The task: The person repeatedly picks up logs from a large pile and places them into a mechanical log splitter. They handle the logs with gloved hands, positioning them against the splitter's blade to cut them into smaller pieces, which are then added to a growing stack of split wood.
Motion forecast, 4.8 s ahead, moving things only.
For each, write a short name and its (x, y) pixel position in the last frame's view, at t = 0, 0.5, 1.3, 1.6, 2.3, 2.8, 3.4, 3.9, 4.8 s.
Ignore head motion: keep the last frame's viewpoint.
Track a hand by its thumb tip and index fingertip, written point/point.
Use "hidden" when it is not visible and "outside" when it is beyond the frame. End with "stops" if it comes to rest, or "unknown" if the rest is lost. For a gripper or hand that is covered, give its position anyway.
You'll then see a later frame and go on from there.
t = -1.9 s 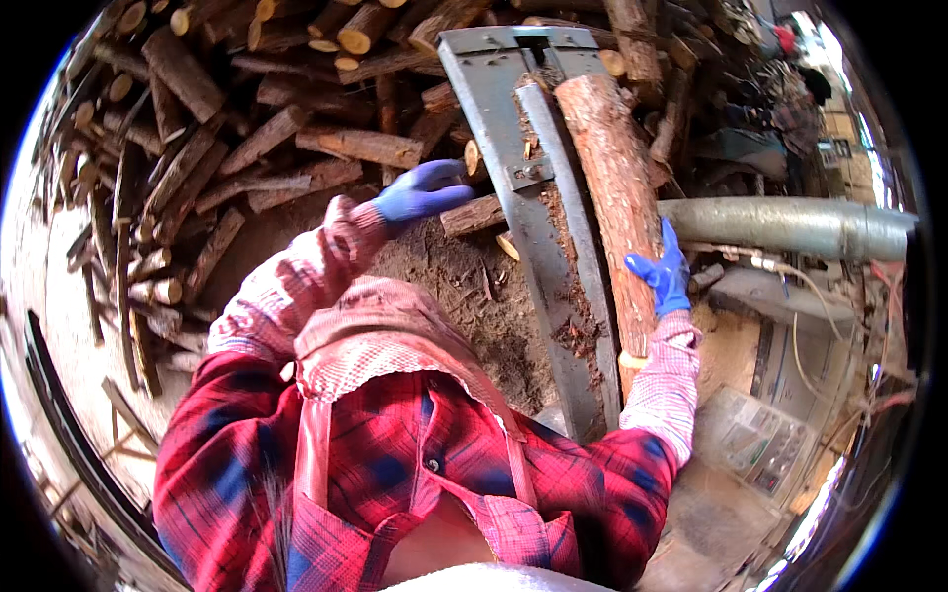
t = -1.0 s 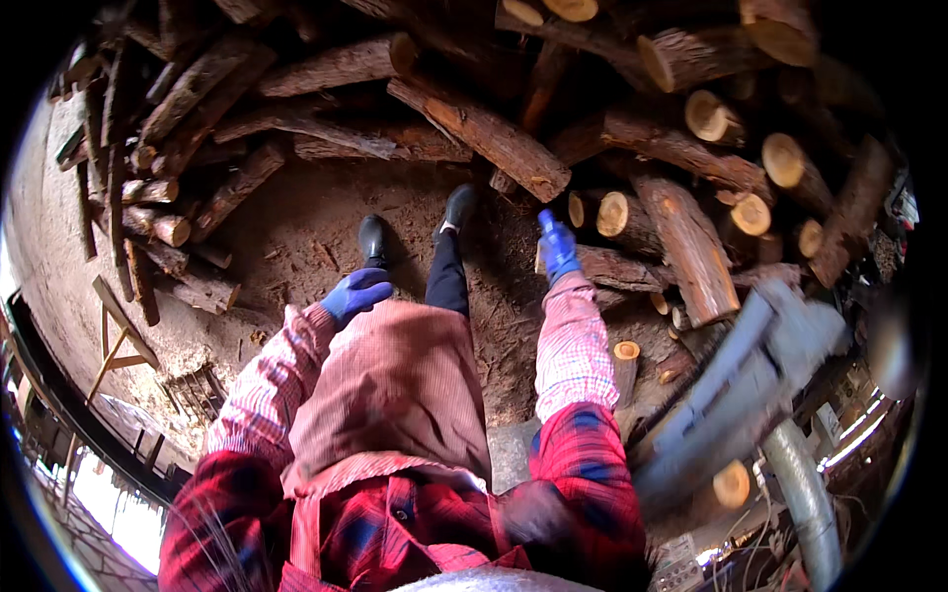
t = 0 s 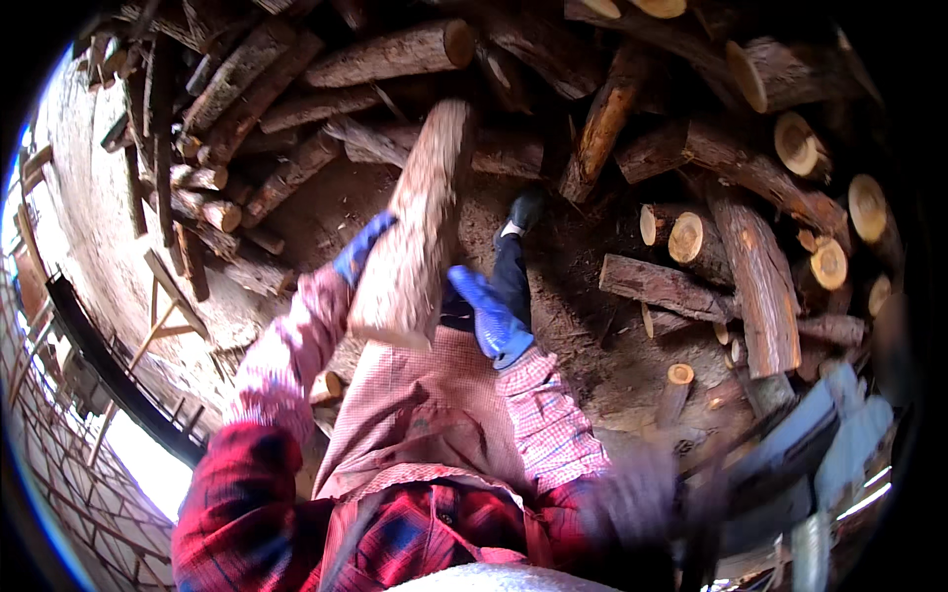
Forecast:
long orange-brown log: (418, 222) (433, 393) (709, 576) outside outside outside outside outside hidden
log with yellow patch: (481, 151) (481, 151) (481, 151) (481, 151) (463, 152) (445, 173) (349, 283) (528, 583) (723, 567)
left hand: (395, 214)/(427, 231) (373, 457)/(404, 386) (432, 477)/(415, 422) (391, 385)/(381, 350) (383, 272)/(388, 267) (441, 243)/(435, 238) (330, 310)/(360, 303) (463, 564)/(459, 528) (430, 442)/(388, 366)
right hand: (465, 264)/(456, 252) (459, 403)/(434, 350) (714, 548)/(759, 546) (630, 541)/(689, 525) (566, 124)/(570, 157) (522, 186)/(515, 188) (382, 283)/(366, 283) (612, 542)/(557, 503) (713, 551)/(755, 544)

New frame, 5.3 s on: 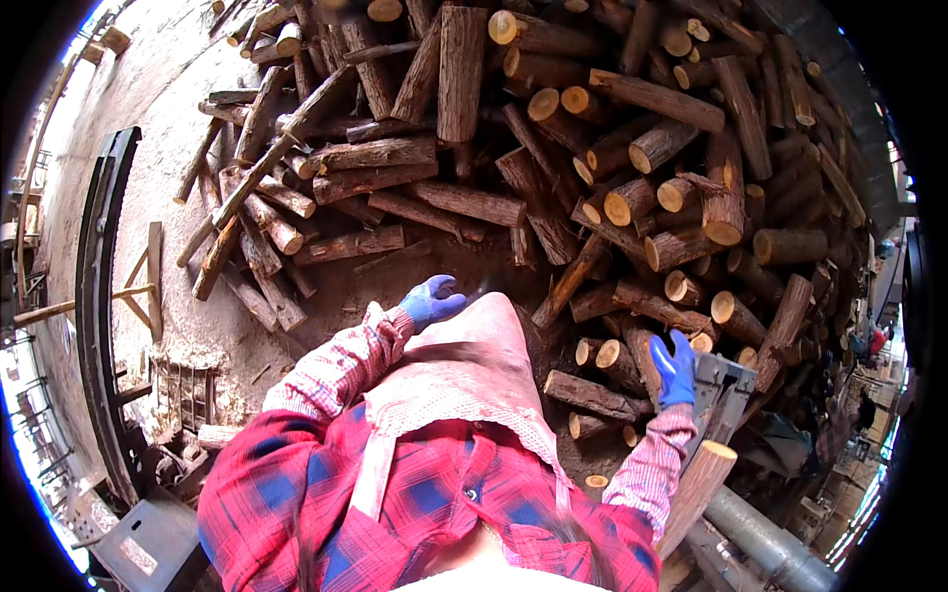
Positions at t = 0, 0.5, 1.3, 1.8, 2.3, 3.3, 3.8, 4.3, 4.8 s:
thick log with stripped yellow stripe: (461, 74) (461, 74) (447, 74) (478, 196) (590, 275) (700, 518) (718, 496) stops
left hand: (462, 302)/(449, 281) (428, 188)/(426, 199) (446, 38)/(437, 38) (436, 197)/(446, 204) (530, 264)/(530, 263) (593, 415)/(589, 383) (476, 310)/(464, 298) (465, 114)/(463, 123) (511, 23)/(507, 29)
right hand: (655, 342)/(671, 333) (519, 135)/(516, 138) (485, 105)/(463, 109) (501, 183)/(474, 185) (611, 264)/(608, 247) (690, 510)/(718, 492) (592, 317)/(610, 300) (557, 150)/(554, 152) (568, 48)/(544, 57)

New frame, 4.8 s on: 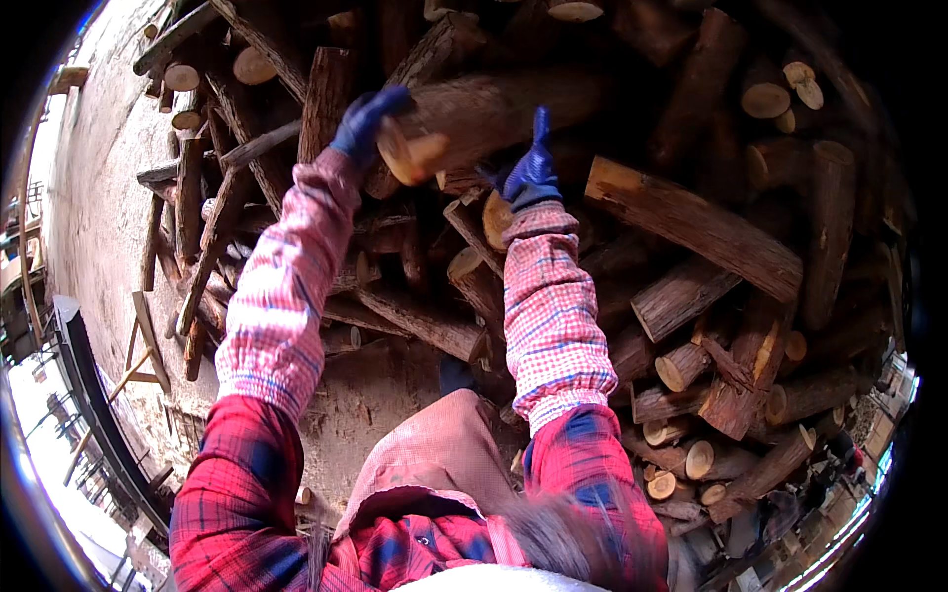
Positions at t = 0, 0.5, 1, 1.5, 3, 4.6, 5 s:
thick rough-barked log: (481, 118) (477, 310) (454, 410) (602, 564) hidden hidden outside
thick reddish-brown log: (518, 168) (518, 168) (518, 168) (518, 168) (518, 168) (506, 361) (555, 483)
left hand: (409, 101)/(417, 100) (422, 285)/(443, 276) (460, 494)/(501, 478) outside (448, 267)/(445, 272) (498, 297)/(519, 307) (554, 458)/(576, 449)
right hand: (545, 120)/(504, 126) (519, 397)/(479, 376) (485, 558)/(487, 513) outside (568, 449)/(573, 429) (492, 449)/(518, 422) (534, 525)/(585, 497)

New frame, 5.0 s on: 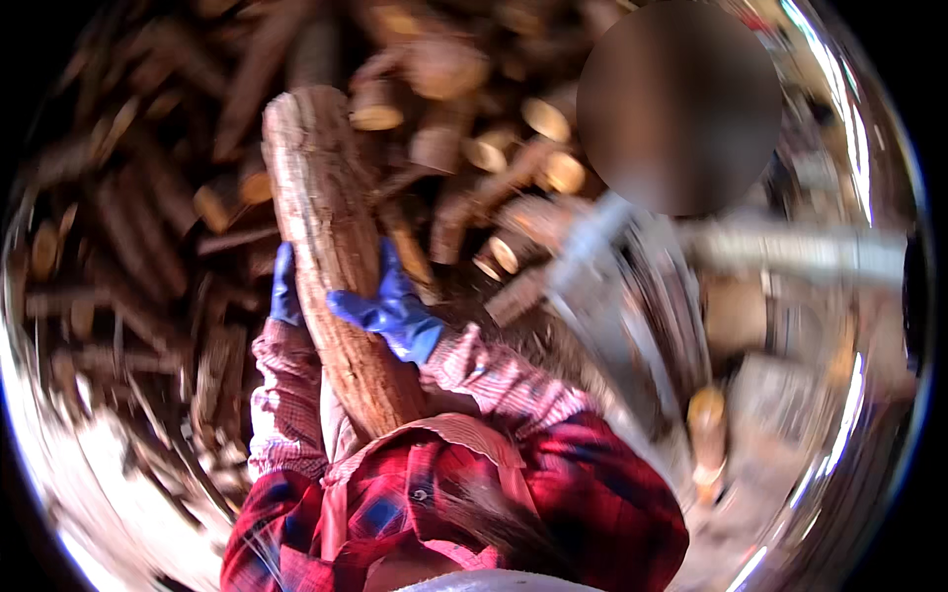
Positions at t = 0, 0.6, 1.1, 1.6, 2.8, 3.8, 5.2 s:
thick reddish-brown log: (338, 259) (741, 377) (720, 406) (714, 389) (714, 389) hidden hidden
greyish bark log: (319, 88) (319, 88) (319, 88) (319, 88) (306, 221) (715, 416) hidden
left hand: (281, 245)/(319, 226) (726, 426)/(760, 350) (696, 392)/(719, 376) (381, 191)/(338, 178) (275, 273)/(290, 271) (669, 393)/(698, 381) (221, 136)/(220, 133)
right hand: (338, 297)/(375, 236) (726, 380)/(734, 354) (588, 409)/(592, 401) (442, 267)/(432, 254) (334, 220)/(308, 223) (648, 423)/(658, 406) (309, 126)/(309, 132)

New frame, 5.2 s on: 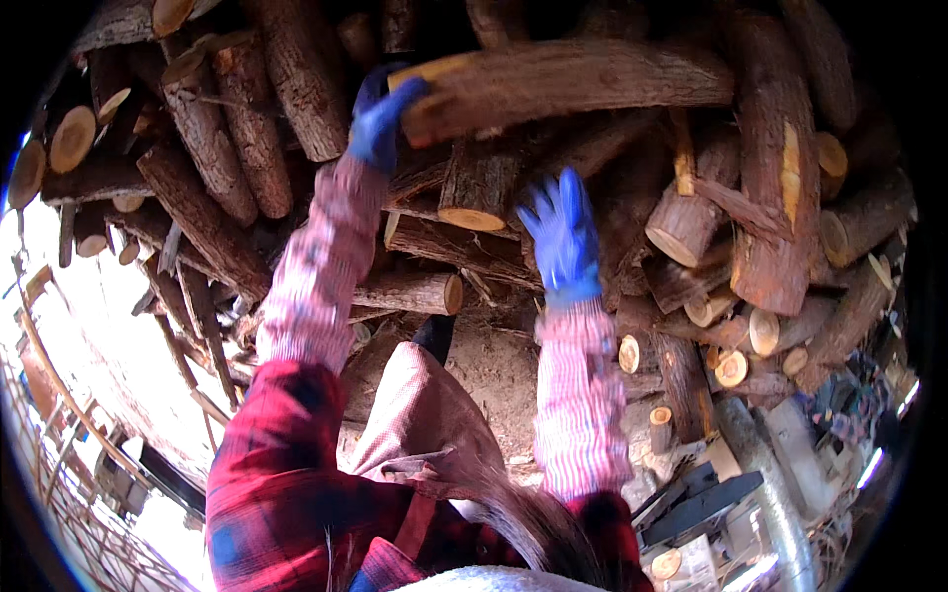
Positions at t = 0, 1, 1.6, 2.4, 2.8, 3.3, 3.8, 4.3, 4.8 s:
long brown log with notched end: (563, 81) (717, 540) (682, 533) (655, 563) stops
thick log with branch stub: (773, 178) (773, 178) (773, 178) (773, 178) (759, 170) (722, 188) (504, 283) (631, 317) (805, 435)
left hand: (418, 87)/(413, 69) (662, 583)/(731, 538) (691, 525)/(714, 534) (664, 288)/(643, 227) (734, 231)/(720, 196) (669, 185)/(658, 159) (357, 380)/(366, 355) (542, 418)/(541, 372) (817, 463)/(815, 455)
right hand: (582, 195)/(562, 172) (703, 523)/(722, 499) (646, 575)/(657, 555) (692, 512)/(707, 504) (783, 275)/(768, 253) (726, 323)/(750, 309) (573, 295)/(543, 282) (659, 400)/(640, 373) (786, 514)/(790, 501)

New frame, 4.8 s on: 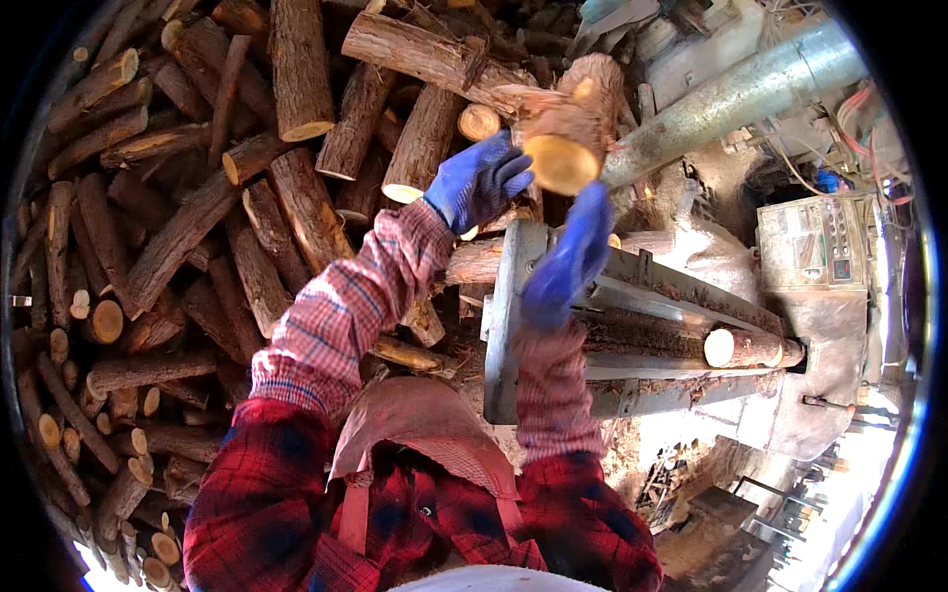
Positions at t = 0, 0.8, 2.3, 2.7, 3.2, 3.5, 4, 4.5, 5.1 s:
thick log with branch stub: (575, 126) (562, 205) stops
medium brown log: (301, 67) (281, 274) (767, 426) (729, 352) (729, 375) stops
long grey-brown log: (214, 223) (214, 223) (214, 223) (214, 223) (214, 223) (195, 227) (223, 244) (278, 260) (334, 415)
left hand: (498, 153)/(514, 145) (287, 307)/(277, 306) (652, 421)/(711, 378) (584, 400)/(595, 351) (278, 411)/(270, 403) (145, 277)/(154, 278) (183, 295)/(188, 292) (263, 299)/(280, 302) (298, 401)/(313, 387)
right hand: (584, 208)/(591, 186) (307, 310)/(316, 299) (787, 430)/(796, 389) (694, 331)/(714, 330) (479, 317)/(500, 279) (519, 318)/(535, 284) (507, 320)/(518, 284) (267, 289)/(282, 274) (350, 486)/(352, 456)

